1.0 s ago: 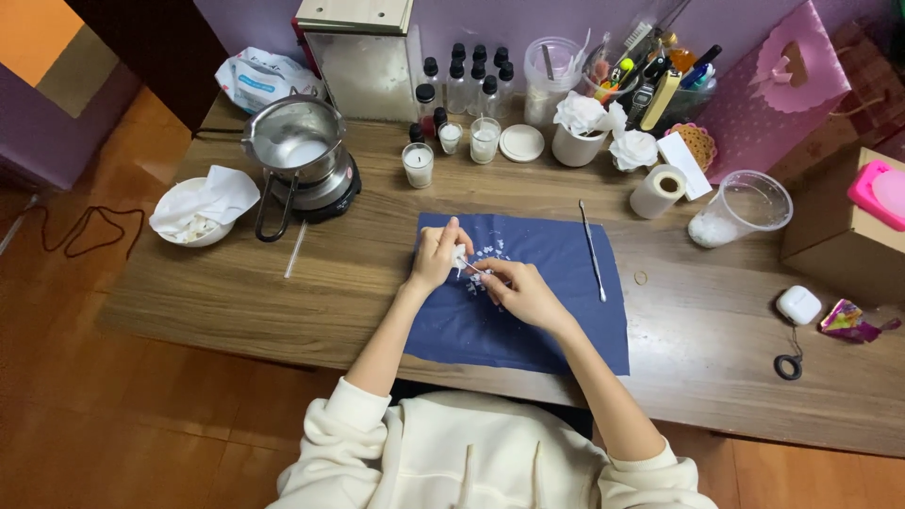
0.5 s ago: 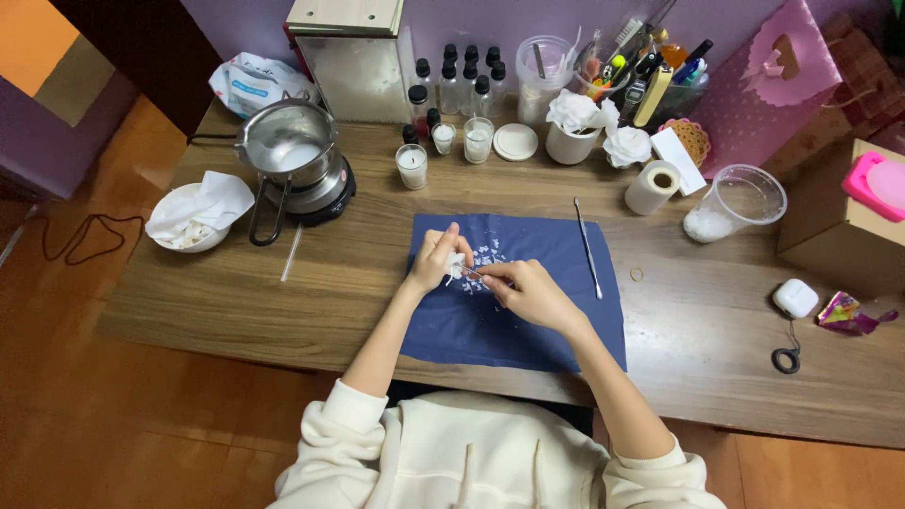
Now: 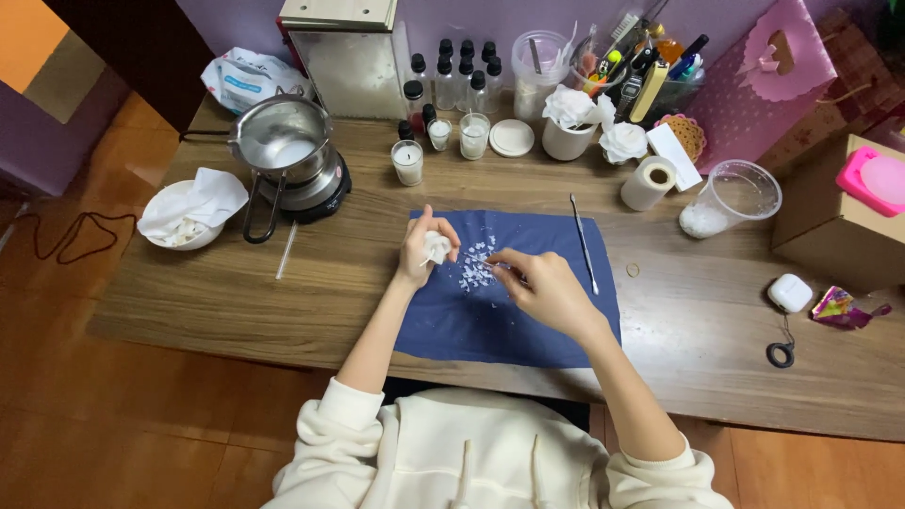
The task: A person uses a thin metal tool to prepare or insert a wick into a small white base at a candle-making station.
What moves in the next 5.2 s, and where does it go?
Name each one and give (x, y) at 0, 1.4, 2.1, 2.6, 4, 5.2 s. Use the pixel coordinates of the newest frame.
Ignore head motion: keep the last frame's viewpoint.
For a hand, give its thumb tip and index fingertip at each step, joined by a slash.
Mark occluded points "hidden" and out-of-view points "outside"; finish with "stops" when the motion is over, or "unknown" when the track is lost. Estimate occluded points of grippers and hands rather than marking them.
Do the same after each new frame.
small white wax flower candle: (436, 249) (450, 260) (445, 258) (441, 252) stops
thin metal carving tool: (506, 270) (508, 299) (507, 281) (497, 273) (530, 268) (513, 304)
left hand: (432, 205)/(461, 244) (445, 218)/(467, 251) (444, 217)/(464, 250) (438, 211)/(463, 246) (443, 218)/(471, 240) (429, 217)/(461, 246)
right hand: (497, 272)/(489, 267) (489, 298)/(478, 275) (490, 276)/(474, 269) (488, 266)/(478, 267) (498, 258)/(497, 257) (486, 276)/(482, 266)

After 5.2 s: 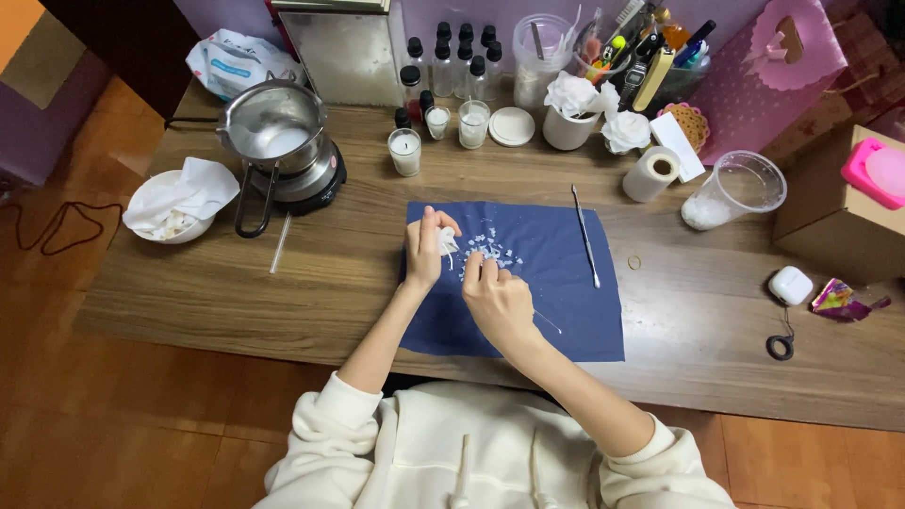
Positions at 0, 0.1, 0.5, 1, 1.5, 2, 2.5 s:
thin metal carving tool: (513, 297) (513, 297) (513, 297) (508, 293) (512, 275) (501, 266) (513, 267)
right hand: (486, 269)/(481, 259) (487, 270)/(481, 259) (486, 273)/(482, 264) (484, 274)/(477, 264) (484, 262)/(478, 263) (475, 252)/(471, 253) (482, 258)/(482, 259)

